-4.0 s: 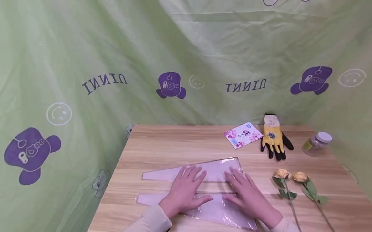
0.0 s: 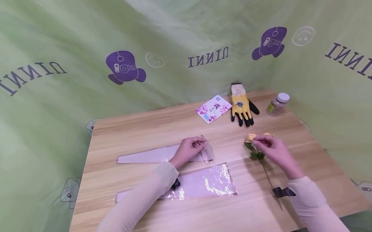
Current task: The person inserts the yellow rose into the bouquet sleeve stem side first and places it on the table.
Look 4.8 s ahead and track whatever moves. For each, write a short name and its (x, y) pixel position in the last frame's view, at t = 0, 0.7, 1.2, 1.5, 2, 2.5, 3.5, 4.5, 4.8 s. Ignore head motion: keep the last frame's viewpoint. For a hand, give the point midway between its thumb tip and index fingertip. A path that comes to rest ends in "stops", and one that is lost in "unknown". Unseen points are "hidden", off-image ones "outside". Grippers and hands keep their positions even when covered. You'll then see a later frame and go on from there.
yellow rose: (258, 155) (254, 154) (257, 126) (251, 123) (247, 125) (238, 130) (231, 135) (228, 136) (224, 139)
right hand: (254, 143) (255, 152) (260, 128) (256, 121) (251, 125) (245, 127) (236, 132) (232, 136) (229, 138)

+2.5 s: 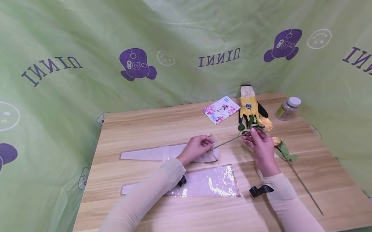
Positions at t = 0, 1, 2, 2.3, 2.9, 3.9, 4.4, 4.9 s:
yellow rose: (245, 132) (238, 136) (235, 138) (230, 140) (226, 140) (219, 141) (218, 139) (216, 138)
right hand: (252, 129) (243, 134) (239, 137) (235, 139) (231, 141) (226, 142) (233, 138) (230, 141)

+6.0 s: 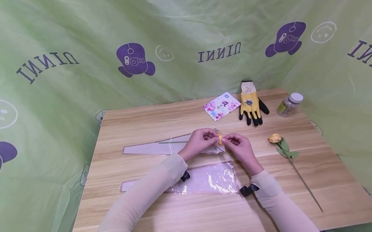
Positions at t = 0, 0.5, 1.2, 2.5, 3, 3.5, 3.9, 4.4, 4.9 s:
clear bouquet sleeve: (191, 180) (191, 180) (191, 180) (191, 180) (176, 176) (173, 166) stops
yellow rose: (209, 138) (204, 138) (190, 136) (187, 136) stops
left hand: (219, 139) (219, 138) (218, 135) (218, 137) (208, 192) (205, 177) (205, 176) (211, 161) (217, 158)
right hand: (223, 140) (224, 136) (222, 136) (231, 143) (236, 170) (231, 166) (224, 163) (221, 164) (218, 165)

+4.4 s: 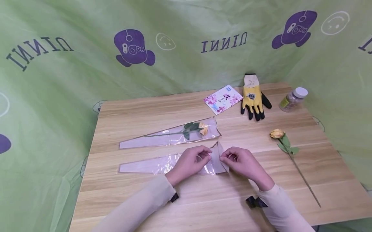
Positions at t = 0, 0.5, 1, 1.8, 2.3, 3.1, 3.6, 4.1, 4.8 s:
yellow rose: (289, 153) (289, 153) (289, 153) (287, 151) (286, 150) (266, 136) (270, 137) (265, 138) (251, 143)
left hand: (212, 156) (217, 153) (216, 153) (216, 153) (215, 153) (215, 152) (215, 152) stops
right hand: (221, 160) (219, 161) (224, 155) (289, 153) (289, 153) (272, 135) (277, 136) (272, 138) (255, 142)

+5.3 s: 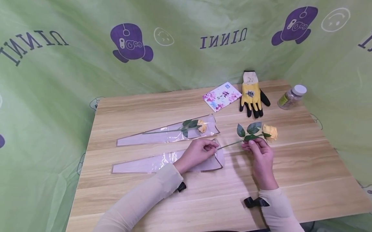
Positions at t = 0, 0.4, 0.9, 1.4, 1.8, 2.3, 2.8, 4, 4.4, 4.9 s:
yellow rose: (245, 139) (243, 141) (236, 144) (237, 145) (233, 148) (227, 149) (225, 149) (221, 149) (223, 152) (221, 153)
right hand: (251, 140) (248, 140) (240, 145) (242, 144) (238, 146) (232, 150) (236, 149) (235, 148) (233, 152) (232, 152)

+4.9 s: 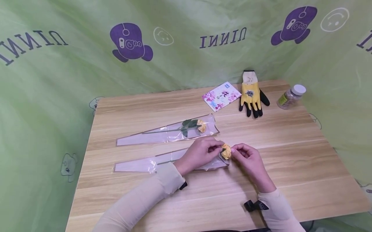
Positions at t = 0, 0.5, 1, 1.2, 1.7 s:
yellow rose: (221, 153) (214, 154) (178, 159) (177, 158) (175, 155)
right hand: (232, 151) (226, 153) (223, 153) stops

